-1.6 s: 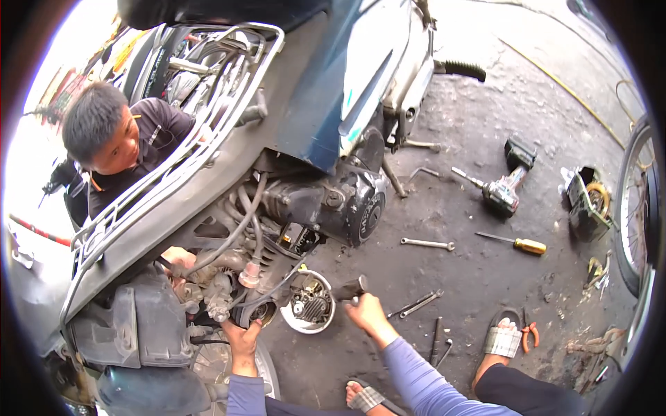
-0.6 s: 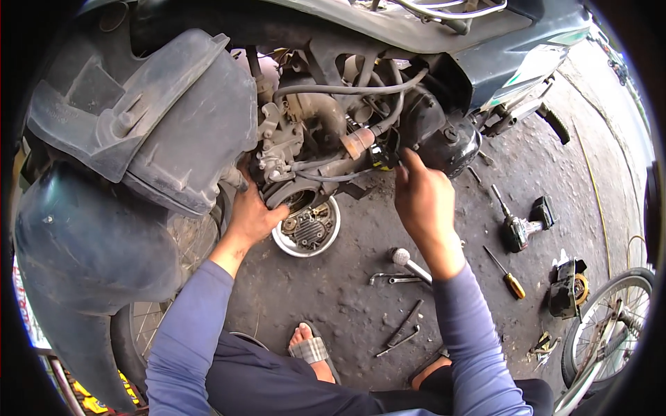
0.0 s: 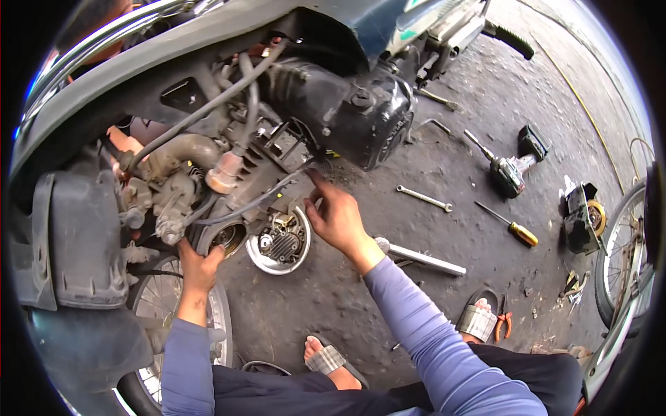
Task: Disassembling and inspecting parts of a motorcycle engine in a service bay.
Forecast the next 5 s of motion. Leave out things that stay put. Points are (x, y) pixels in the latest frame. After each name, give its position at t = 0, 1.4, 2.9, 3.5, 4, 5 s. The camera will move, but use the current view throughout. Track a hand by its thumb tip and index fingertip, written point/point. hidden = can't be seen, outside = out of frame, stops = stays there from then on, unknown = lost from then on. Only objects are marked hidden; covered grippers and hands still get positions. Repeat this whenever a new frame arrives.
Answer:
finned engine cylinder and head assembly: (248, 189) (236, 207) (224, 215) (225, 213) (221, 218) (225, 208)
left hand: (220, 245)/(196, 214) (213, 253)/(199, 224) (208, 265)/(176, 231) (211, 261)/(176, 228) (211, 263)/(185, 237) (214, 257)/(190, 234)
right hand: (313, 203)/(314, 178) (293, 200)/(282, 179) (281, 209)/(273, 185) (283, 208)/(275, 183) (283, 208)/(275, 183) (292, 205)/(276, 185)

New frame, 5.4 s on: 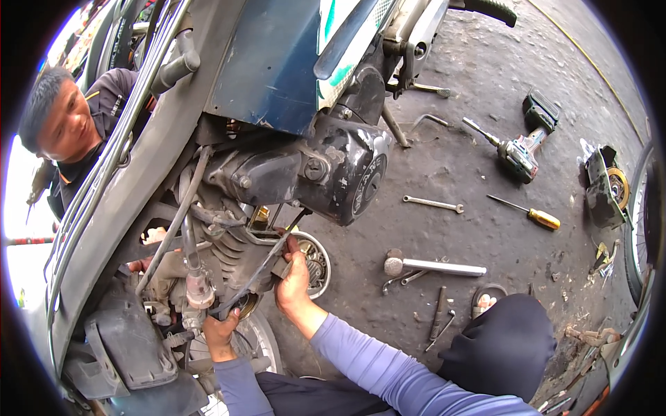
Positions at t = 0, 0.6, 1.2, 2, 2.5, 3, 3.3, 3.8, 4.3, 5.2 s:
left hand: (238, 311)/(225, 295) (238, 311)/(219, 293) (237, 314)/(216, 294) (238, 312)/(211, 291) (238, 313)/(217, 295) (235, 312)/(221, 295) (240, 313)/(210, 287) (234, 313)/(197, 288) (234, 311)/(203, 289) (232, 310)/(196, 291)
right hand: (294, 250)/(279, 233) (292, 252)/(280, 233) (290, 252)/(276, 234) (289, 254)/(280, 235) (290, 253)/(280, 236) (292, 253)/(279, 235) (267, 264)/(280, 235) (261, 260)/(274, 237) (260, 260)/(276, 237) (257, 265)/(273, 238)

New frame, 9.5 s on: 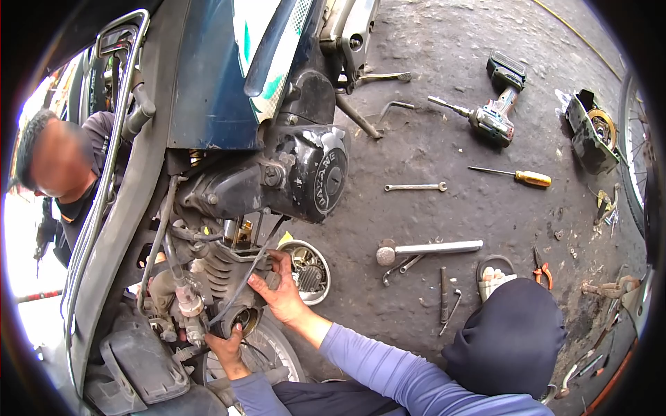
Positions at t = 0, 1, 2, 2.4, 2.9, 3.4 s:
left hand: (239, 324)/(205, 313) (319, 396)/(280, 373) outside outside unknown
right hand: (251, 277)/(268, 250) (381, 261)/(370, 241) (342, 390)/(335, 388) outside unknown

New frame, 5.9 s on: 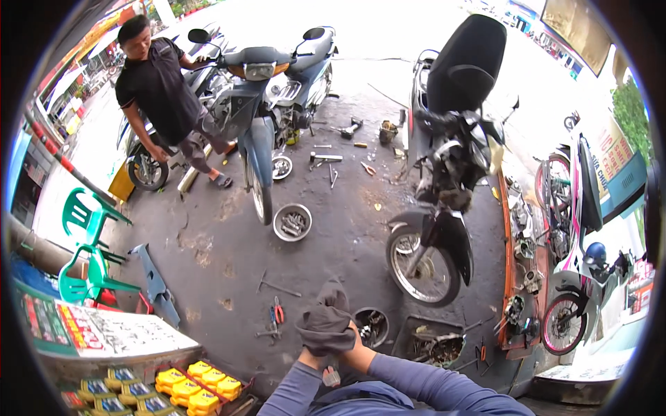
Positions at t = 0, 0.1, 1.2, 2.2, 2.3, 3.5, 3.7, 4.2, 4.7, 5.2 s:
dark gray rag: (326, 320) (330, 296) hidden hidden hidden (301, 210) stops
orange-handled pliers: (368, 168) (368, 168) (368, 168) (368, 168) (368, 162) (309, 146) (314, 148) (331, 174) (348, 170) (369, 162)
left hand: (334, 324)/(331, 312) (340, 292)/(339, 284) (315, 168)/(312, 172) (329, 158)/(327, 159) (327, 158)/(325, 159) (287, 163)/(270, 160) (286, 162)/(269, 159) (305, 168)/(303, 167) (299, 176)/(297, 174) (327, 162)/(326, 157)
right hand: (324, 350)/(318, 328) (326, 313)/(321, 300) (364, 143)/(364, 147) (374, 167)/(377, 165) (368, 162)/(371, 160) (311, 136)/(314, 140) (318, 137)/(321, 139) (330, 162)/(330, 163) (345, 158)/(349, 160) (371, 155)/(373, 153)

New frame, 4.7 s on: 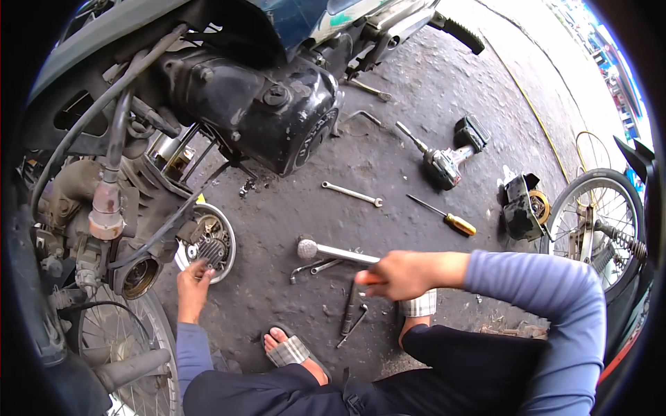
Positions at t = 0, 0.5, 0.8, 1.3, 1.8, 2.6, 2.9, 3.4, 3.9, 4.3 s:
orange-handled pliers: (366, 279) (426, 228) (307, 211) stops
brown cam chain guide strip: hidden (445, 226) (336, 264) hidden hidden hidden hidden hidden hidden hidden
left hand: (210, 271)/(206, 263) (298, 286)/(299, 259) (304, 282)/(302, 266) (191, 213)/(198, 220) (183, 185)/(190, 189) (185, 189)/(182, 184) (194, 276)/(181, 260) (121, 295)/(104, 269) (135, 279)/(103, 257) (129, 281)/(105, 261)
right hand: (370, 294)/(381, 284) (448, 241)/(453, 235) (361, 278)/(369, 257) (397, 256)/(402, 241) (426, 251)/(432, 241) (420, 257)/(425, 246) (392, 248)/(394, 236) (194, 240)/(198, 204) (179, 225)/(181, 186) (179, 226)/(182, 183)

